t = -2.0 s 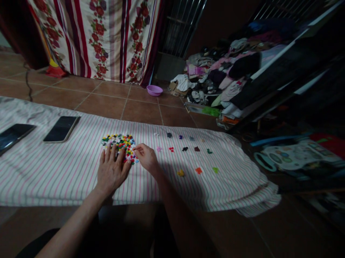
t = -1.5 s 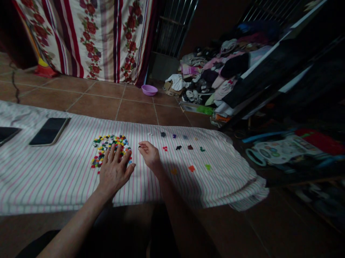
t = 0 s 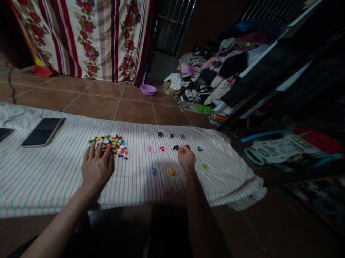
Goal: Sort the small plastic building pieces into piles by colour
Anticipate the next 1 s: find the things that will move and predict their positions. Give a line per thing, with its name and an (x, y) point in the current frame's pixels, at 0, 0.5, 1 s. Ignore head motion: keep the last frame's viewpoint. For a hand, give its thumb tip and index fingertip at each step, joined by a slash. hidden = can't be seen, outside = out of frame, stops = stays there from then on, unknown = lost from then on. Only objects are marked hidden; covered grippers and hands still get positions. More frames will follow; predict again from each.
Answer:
left hand: (113, 157)/(112, 147) (107, 151)/(102, 141) (103, 155)/(107, 153)
right hand: (181, 151)/(178, 149) (162, 146)/(159, 144) (128, 139)/(123, 139)

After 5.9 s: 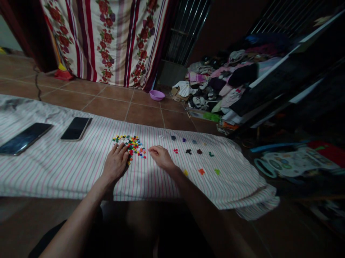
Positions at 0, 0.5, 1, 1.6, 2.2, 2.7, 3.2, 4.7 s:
small orange plastic piece: hidden hidden hidden hidden (144, 151) (146, 151) (168, 147) (165, 148)
left hand: (127, 155)/(129, 152) (123, 151)/(125, 148) (128, 157)/(130, 149) (134, 165)/(126, 150) (124, 165)/(124, 160) (116, 159)/(115, 152) (117, 160)/(117, 154) (116, 159)/(114, 154)
right hand: (152, 152)/(148, 152) (146, 153)/(144, 153) (146, 153)/(146, 153) (148, 153)/(146, 153) (147, 155)/(145, 153) (148, 153)/(146, 152) (169, 148)/(166, 147) (167, 151)/(164, 150)

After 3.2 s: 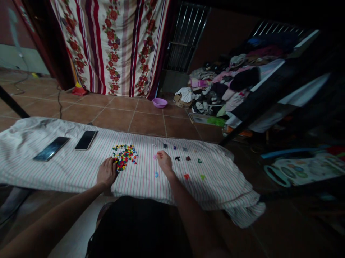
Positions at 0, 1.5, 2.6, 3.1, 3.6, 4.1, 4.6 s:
small orange plastic piece: (158, 154) (156, 155) (179, 166) (192, 173) (188, 179) stops

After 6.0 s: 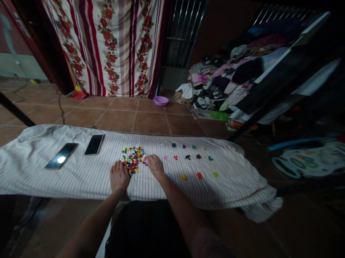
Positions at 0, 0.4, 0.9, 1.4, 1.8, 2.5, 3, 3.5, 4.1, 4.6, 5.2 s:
small pink plastic piece: (147, 158) (160, 152) (165, 155) (165, 157) (166, 155) (165, 157) hidden hidden hidden hidden hidden
small pink plastic piece: hidden hidden hidden hidden hidden hidden hidden hidden (147, 157) (164, 155) (163, 156)
right hand: (148, 159)/(146, 158) (160, 155)/(158, 154) (167, 158)/(163, 156) (168, 159)/(164, 155) (169, 160)/(164, 153) (168, 159)/(162, 153) (148, 161)/(144, 160) (145, 159)/(142, 159) (149, 159)/(147, 158) (166, 157)/(163, 155) (163, 159)/(161, 154)

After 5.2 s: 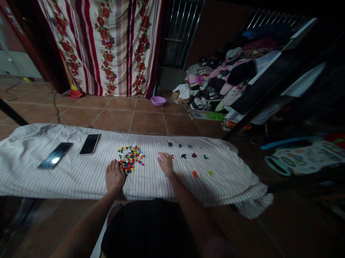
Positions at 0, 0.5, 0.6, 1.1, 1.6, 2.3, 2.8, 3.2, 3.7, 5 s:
right hand: (159, 158)/(158, 154) (159, 156)/(156, 155) (158, 157)/(155, 154) (160, 156)/(155, 153) (164, 159)/(161, 153) (163, 159)/(159, 154) (156, 158)/(154, 154) (156, 157)/(155, 155) (157, 155)/(155, 155) (138, 162)/(136, 161)

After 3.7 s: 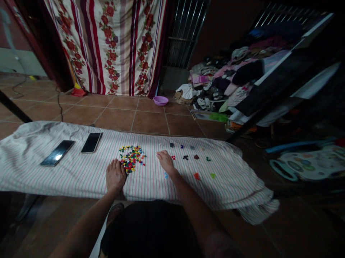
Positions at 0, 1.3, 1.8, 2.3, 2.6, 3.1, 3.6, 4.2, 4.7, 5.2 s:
small red plastic piece: hidden hidden (139, 157) (160, 157) (173, 157) stops
right hand: (158, 155)/(156, 155) (139, 162)/(137, 161) (139, 159)/(139, 161) (162, 158)/(158, 157) (175, 159)/(173, 156) stops

